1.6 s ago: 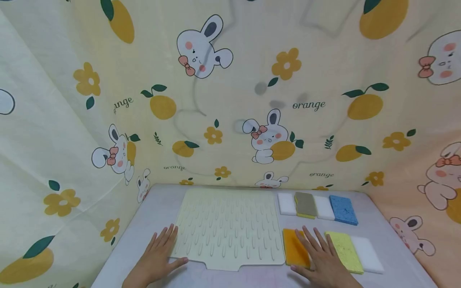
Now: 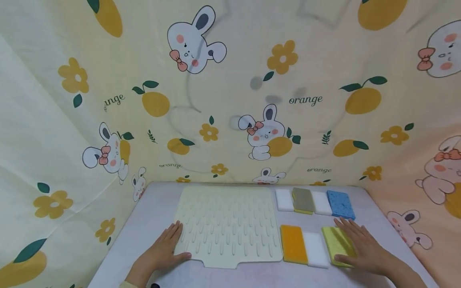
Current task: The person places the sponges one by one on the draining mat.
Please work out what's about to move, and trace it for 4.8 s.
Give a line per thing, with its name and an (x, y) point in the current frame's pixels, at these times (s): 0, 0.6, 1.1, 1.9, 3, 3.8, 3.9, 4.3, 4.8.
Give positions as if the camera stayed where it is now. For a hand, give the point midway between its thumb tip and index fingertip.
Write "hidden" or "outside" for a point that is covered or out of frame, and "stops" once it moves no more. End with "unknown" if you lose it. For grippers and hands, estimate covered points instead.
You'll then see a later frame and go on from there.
white sponge: (364, 248) (364, 248) (364, 248) (365, 248) (367, 239) (317, 227) (315, 227) (298, 223) (277, 219)
right hand: (337, 238) (345, 244) (354, 246) (366, 252) (370, 240) (322, 225) (319, 224) (302, 222) (282, 218)

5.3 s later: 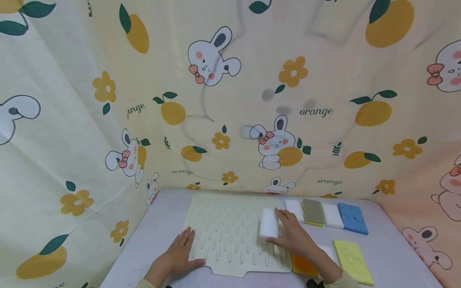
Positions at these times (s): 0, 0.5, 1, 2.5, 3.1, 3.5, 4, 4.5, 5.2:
white sponge: (269, 224) (252, 220) (239, 215) (212, 206) (207, 205) stops
right hand: (275, 223) (258, 220) (246, 215) (217, 206) (213, 203) (213, 203) (213, 202) (215, 202) (223, 209)

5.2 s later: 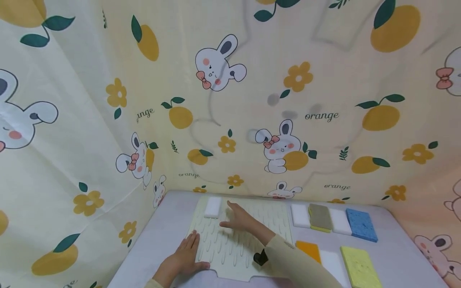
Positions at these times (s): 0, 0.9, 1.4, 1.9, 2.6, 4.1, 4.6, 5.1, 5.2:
right hand: (228, 212) (256, 219) (281, 224) (297, 235) (328, 245) (363, 267) (364, 269) (365, 265) (365, 263)

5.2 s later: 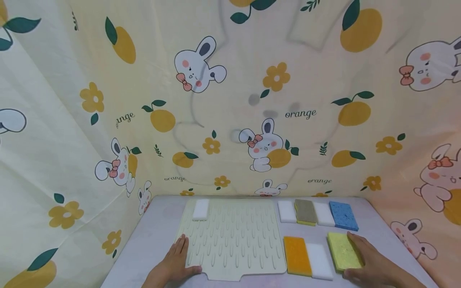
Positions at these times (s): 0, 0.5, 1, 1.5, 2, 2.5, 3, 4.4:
light yellow sponge: (345, 252) (333, 241) (314, 236) (296, 231) (276, 225) (259, 220) (243, 217) (223, 210)
right hand: (348, 252) (338, 241) (317, 237) (299, 232) (280, 226) (264, 222) (249, 217) (228, 210)

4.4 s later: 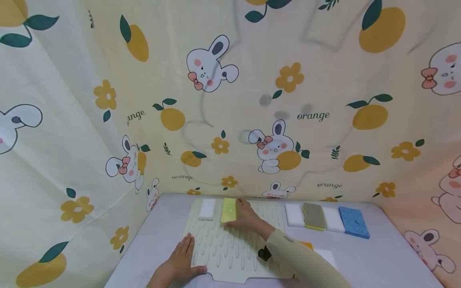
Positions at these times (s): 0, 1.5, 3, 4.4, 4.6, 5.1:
right hand: (235, 211) (231, 210) (262, 212) (321, 216) (332, 217) (349, 219)

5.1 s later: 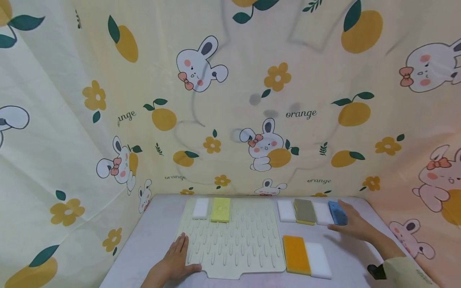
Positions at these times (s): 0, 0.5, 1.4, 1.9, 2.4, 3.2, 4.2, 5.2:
blue sponge: (340, 214) (340, 214) (343, 215) (343, 214) (343, 214) (344, 216) (346, 216) (350, 212)
right hand: (337, 213) (347, 213) (346, 211) (344, 211) (342, 212) (346, 217) (351, 216) (356, 211)

